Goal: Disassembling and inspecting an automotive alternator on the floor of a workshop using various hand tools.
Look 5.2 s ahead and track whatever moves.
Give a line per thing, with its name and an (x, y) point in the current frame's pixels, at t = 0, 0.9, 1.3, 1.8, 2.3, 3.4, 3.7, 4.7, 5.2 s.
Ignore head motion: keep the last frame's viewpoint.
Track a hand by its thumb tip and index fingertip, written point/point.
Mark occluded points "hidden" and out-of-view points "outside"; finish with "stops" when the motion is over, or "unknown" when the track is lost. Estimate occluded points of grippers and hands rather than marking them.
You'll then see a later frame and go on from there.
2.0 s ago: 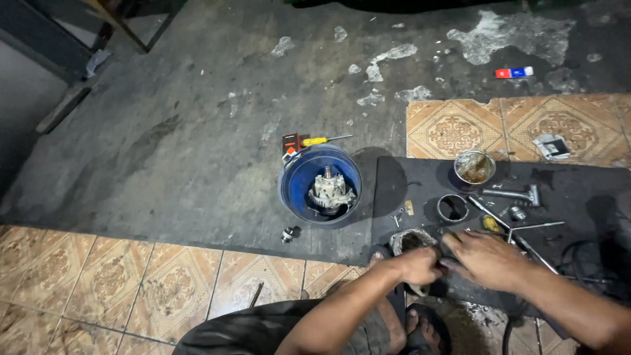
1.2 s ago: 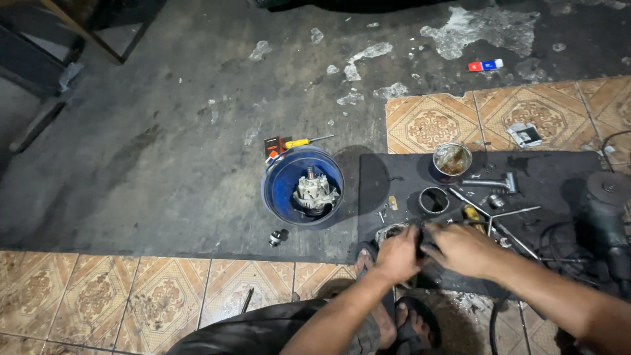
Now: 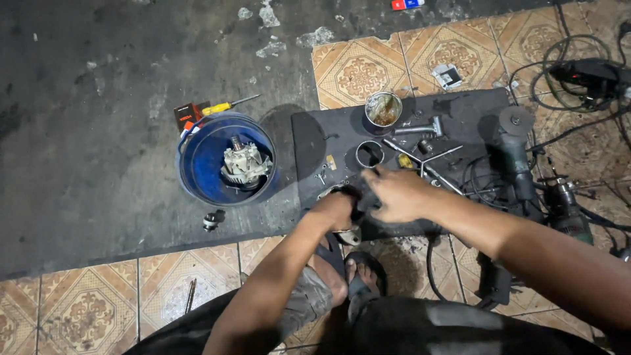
round silver alternator housing: (340, 212) (345, 214) (344, 216) (339, 225) (339, 225) (335, 209) (334, 211) (337, 230) (341, 237)
large black-handled screwdriver: (366, 201) (376, 206) (377, 215) (401, 172) (416, 151) (376, 242) (381, 251) (403, 269) (416, 279)
left hand: (355, 225)/(349, 211) (370, 238)/(358, 226) (370, 237)/(356, 225) (330, 195)/(330, 198) (248, 186)/(240, 174) (337, 239)/(319, 230) (337, 241)/(320, 230) (338, 254)/(323, 242) (335, 262)/(324, 246)
right hand: (375, 215)/(369, 175) (381, 218)/(375, 191) (379, 223)/(376, 208) (401, 188)/(401, 169) (421, 156)/(432, 150) (374, 252)/(394, 237) (379, 264)/(394, 250) (348, 234)/(365, 228) (347, 251)/(360, 233)

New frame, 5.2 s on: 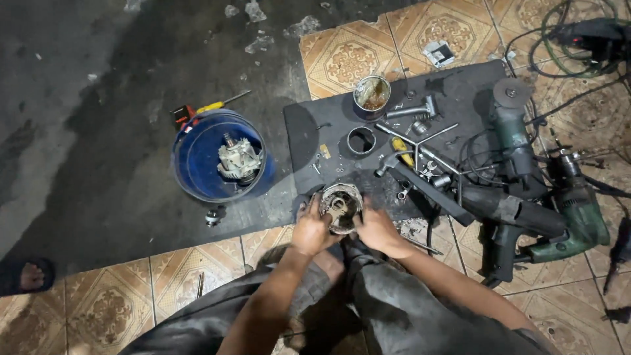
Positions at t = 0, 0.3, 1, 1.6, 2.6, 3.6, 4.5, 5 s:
round silver alternator housing: (341, 208) (341, 209) (339, 196) (339, 198) (339, 199) (328, 154) stops
large black-handled screwdriver: (419, 245) (419, 245) (386, 213) (371, 170) (370, 179) (354, 140) (362, 133) (359, 137)
claw hammer with dark handle: (420, 184) (420, 184) (420, 184) (420, 184) (420, 184) hidden (411, 111) (396, 114)
left hand: (339, 236)/(327, 221) (334, 238)/(326, 219) (338, 234)/(324, 215) (345, 237)/(327, 220) (344, 237)/(328, 218) (362, 118)/(353, 118) (382, 135)/(372, 142) (373, 135)/(367, 144)
right hand: (348, 221)/(361, 205) (352, 221)/(366, 210) (401, 224)/(400, 223) (364, 179)/(364, 172) (362, 189)/(360, 175) (357, 175)/(355, 166) (413, 131)/(415, 127) (401, 128)/(421, 131)

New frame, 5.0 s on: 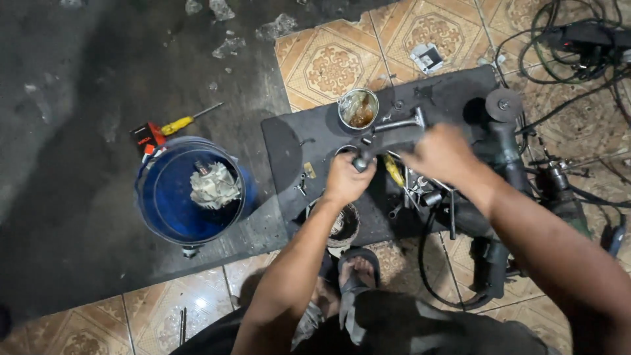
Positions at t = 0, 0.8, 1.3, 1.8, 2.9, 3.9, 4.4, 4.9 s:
large black-handled screwdriver: (359, 166) (357, 163) (345, 162) (349, 174) (348, 172) (354, 179) (355, 167) (383, 213)
claw hammer with dark handle: (399, 141) (394, 142) (376, 190) (401, 192) stops
left hand: (374, 162)/(367, 171) (376, 158)/(358, 158) (359, 177)/(338, 155) (344, 246)/(328, 232) (344, 244)/(327, 234) (343, 245)/(326, 234) (342, 247)/(325, 238) (343, 262)/(327, 254)
right hand: (405, 156)/(426, 160) (392, 159)/(406, 150) (349, 166)/(367, 160) (347, 163)/(365, 162) (345, 170)/(363, 153) (352, 172)/(370, 171) (356, 179)/(359, 162) (384, 223)/(389, 210)

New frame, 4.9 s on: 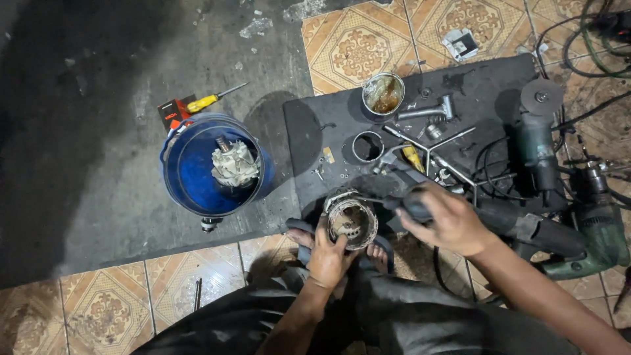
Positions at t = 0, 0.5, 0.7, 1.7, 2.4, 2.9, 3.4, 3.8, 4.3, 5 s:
round silver alternator housing: (351, 221) (352, 220) (351, 219) (348, 223) (348, 222) (349, 219) (347, 200) (337, 199) (336, 207) (336, 206)
large black-handled screwdriver: (402, 204) (394, 204) (392, 206) (372, 199) (372, 205) (403, 216) (407, 244) (409, 264) stops
Y-shaped socket wrench: (429, 150) (429, 150) (429, 150) (429, 150) (429, 150) (429, 150) (434, 150) (440, 148) (430, 187) (417, 203)
left hand: (358, 251)/(343, 241) (356, 250)/(345, 236) (356, 250)/(344, 237) (359, 251)/(341, 241) (361, 252)/(341, 240) (355, 253)/(342, 239) (343, 223)/(333, 213) (311, 178)/(306, 188) (315, 186)/(312, 202) (315, 186)/(312, 199)
right hand: (402, 214)/(408, 201) (392, 213)/(404, 201) (393, 219)/(399, 205) (379, 233)/(378, 202) (374, 218)/(384, 195) (402, 227)/(403, 212) (427, 163)/(429, 156) (426, 153)/(434, 139) (419, 192)/(428, 173) (409, 197)/(412, 197)

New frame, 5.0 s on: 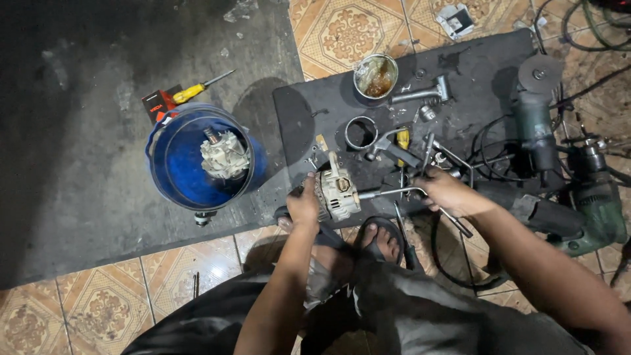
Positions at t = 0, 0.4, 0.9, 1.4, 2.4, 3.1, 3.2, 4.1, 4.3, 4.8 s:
Y-shaped socket wrench: (419, 187) (421, 187) (423, 187) (408, 170) (394, 152) (397, 157) (395, 160) (399, 153) (404, 156) (405, 158)
left hand: (314, 175)/(312, 189) (334, 187)/(297, 179) (360, 223)/(346, 178) (355, 217)/(334, 176) (354, 206)/(325, 169) (352, 207)/(325, 168) (351, 206)/(324, 168) (355, 209)/(329, 169) stops
right hand: (411, 181)/(414, 182) (413, 185)/(415, 190) (413, 178)/(413, 183) (394, 159)/(403, 158) (403, 150)/(405, 156) (391, 143)/(385, 160) (387, 148)/(387, 156) (409, 154)/(395, 161) (417, 147)/(396, 158) (425, 153)/(406, 161)

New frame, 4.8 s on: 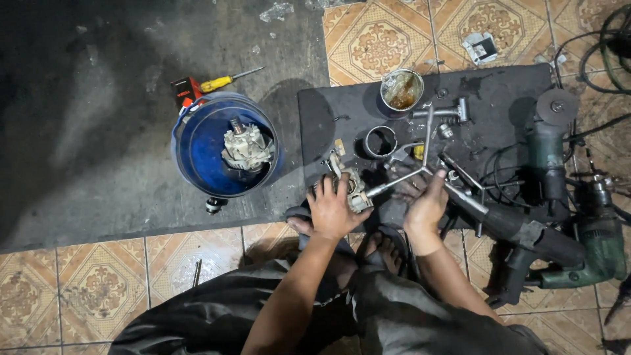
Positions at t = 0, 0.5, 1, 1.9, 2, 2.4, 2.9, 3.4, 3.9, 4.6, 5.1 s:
Y-shaped socket wrench: (424, 169) (423, 165) (424, 168) (433, 176) (434, 175) (429, 167) (435, 175) (438, 171) (411, 171) stops
right hand: (444, 166)/(423, 172) (440, 166)/(420, 169) (426, 170)/(420, 170) (436, 165)/(424, 177) (424, 169)/(418, 173) (435, 168)/(416, 168) (426, 164)/(413, 173) (435, 177)/(430, 174) (373, 191)/(378, 199) (373, 196)/(380, 201) (377, 203)/(374, 191)

